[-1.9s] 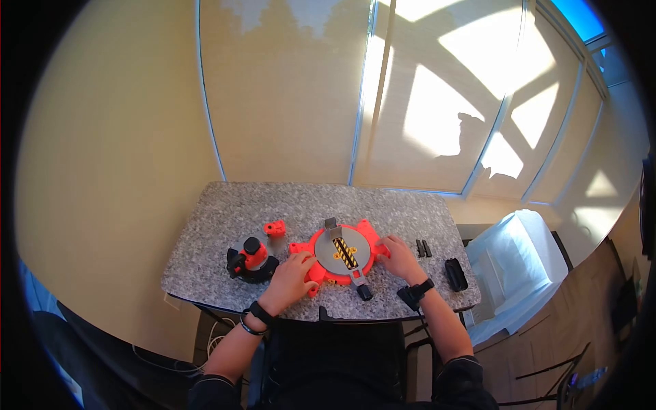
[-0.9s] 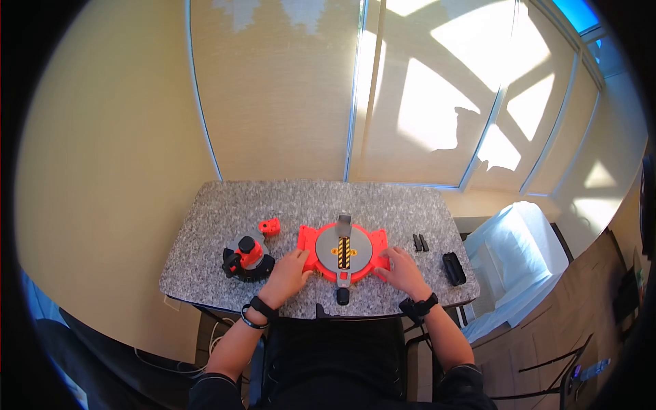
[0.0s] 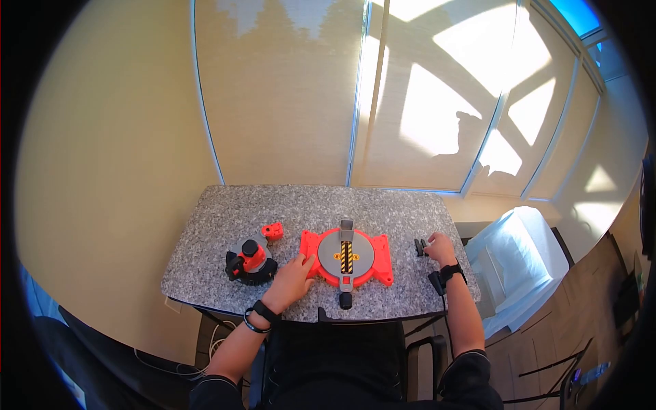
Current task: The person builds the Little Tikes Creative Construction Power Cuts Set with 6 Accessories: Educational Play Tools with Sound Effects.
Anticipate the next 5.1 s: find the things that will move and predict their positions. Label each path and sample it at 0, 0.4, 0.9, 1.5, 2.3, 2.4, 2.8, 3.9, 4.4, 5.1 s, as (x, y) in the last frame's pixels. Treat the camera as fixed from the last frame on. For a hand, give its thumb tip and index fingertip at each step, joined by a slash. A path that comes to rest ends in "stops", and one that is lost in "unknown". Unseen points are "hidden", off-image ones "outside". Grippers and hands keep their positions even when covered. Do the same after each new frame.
small black fence piece: (424, 246) (424, 246) (418, 238) (382, 239) (371, 246) stops
right hand: (424, 247)/(430, 239) (425, 250)/(430, 243) (421, 244)/(424, 237) (390, 239)/(388, 233) (383, 242)/(377, 237) (383, 242)/(377, 238) (385, 245)/(381, 241) (387, 253)/(383, 242) stops

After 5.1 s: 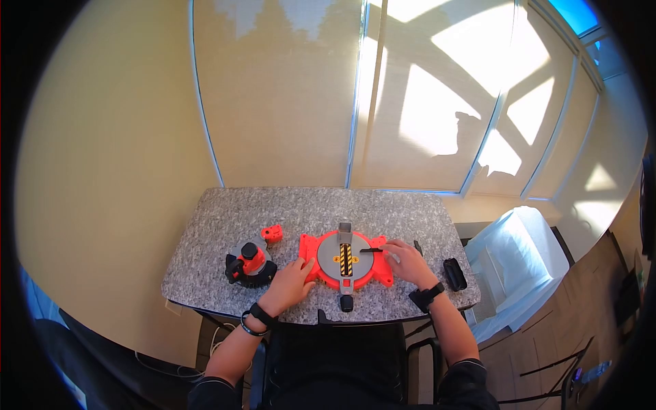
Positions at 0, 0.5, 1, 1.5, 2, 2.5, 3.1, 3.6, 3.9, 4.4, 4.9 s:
small black fence piece: (418, 248) (418, 248) (418, 247) (415, 247) (397, 245) (358, 248) (333, 242) (321, 243) stops
left hand: (313, 283)/(313, 258) (310, 285)/(306, 256) (308, 275)/(307, 250) (303, 255)/(307, 237) (318, 253)/(325, 236) (336, 259)/(345, 240) (325, 242)/(329, 237) (312, 238)/(315, 237) stops
right hand: (389, 256)/(383, 245) (412, 245)/(412, 236) (416, 248)/(415, 242) (417, 250)/(417, 243) (401, 245)/(398, 232) (368, 250)/(368, 244) (358, 249)/(356, 239) (369, 262)/(366, 251) (370, 263)/(367, 253) (367, 266)/(365, 259) (368, 267)/(365, 261)

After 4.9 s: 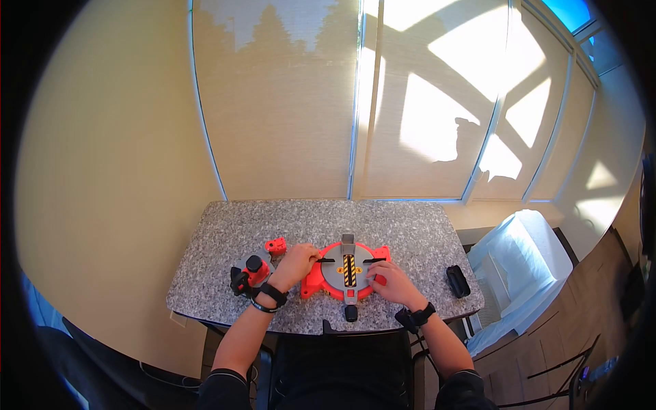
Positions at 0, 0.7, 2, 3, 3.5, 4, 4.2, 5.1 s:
orange and black toy saw head: (257, 274) (257, 274) (257, 274) (260, 271) (267, 265) (305, 269) (310, 270) (359, 211)
left hand: (316, 254)/(319, 254) (317, 255)/(319, 255) (240, 241)/(239, 230) (240, 264)/(238, 254) (250, 257)/(248, 244) (289, 260)/(286, 243) (294, 260)/(291, 242) (322, 267)/(317, 248)

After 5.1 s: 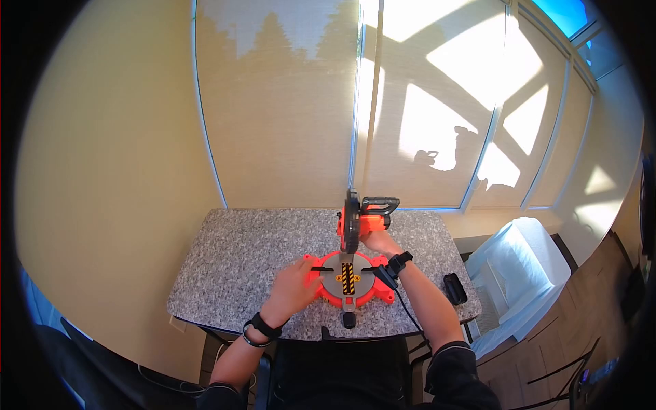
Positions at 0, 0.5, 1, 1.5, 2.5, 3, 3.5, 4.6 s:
orange and black toy saw head: (357, 221) (360, 225) (358, 238) (359, 244) (358, 244) (358, 245) stops
left hand: (320, 276)/(315, 257) (327, 292)/(325, 281) (327, 295)/(324, 285) (326, 295)/(324, 286) (323, 298)/(325, 283) (323, 301)/(325, 282) (322, 301)/(326, 282) (317, 293)/(324, 282)
right hand: (352, 231)/(349, 226) (350, 235)/(347, 229) (351, 245)/(345, 238) (353, 249)/(346, 238) (350, 250)/(344, 235) (378, 260)/(378, 238) (388, 243)/(387, 231) (383, 252)/(382, 246)

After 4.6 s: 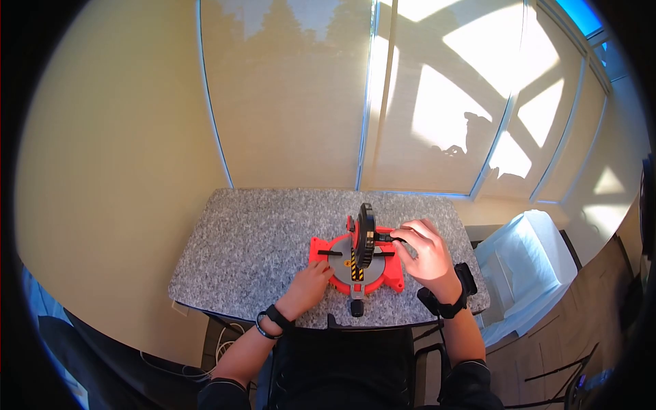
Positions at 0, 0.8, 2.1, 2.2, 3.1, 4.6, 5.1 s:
orange and black toy saw head: (367, 236) (367, 252) (367, 255) (368, 255) (369, 236) (368, 256) (368, 255)
right hand: (397, 241)/(396, 234) (393, 271)/(394, 265) (389, 283)/(390, 276) (390, 282)/(389, 275) (397, 236)/(392, 229) (387, 284)/(385, 279) (389, 285)/(385, 276)

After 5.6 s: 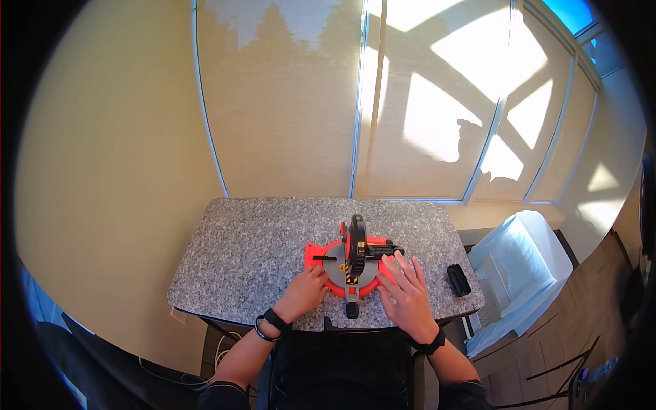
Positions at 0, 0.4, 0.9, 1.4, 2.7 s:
left hand: (326, 286)/(326, 274) (326, 286)/(327, 273) (323, 288)/(326, 272) (313, 297)/(320, 277) (307, 292)/(312, 272)
right hand: (382, 286)/(379, 273) (381, 295)/(381, 288) (381, 293)/(381, 282) (381, 294)/(382, 280) (429, 273)/(434, 260)

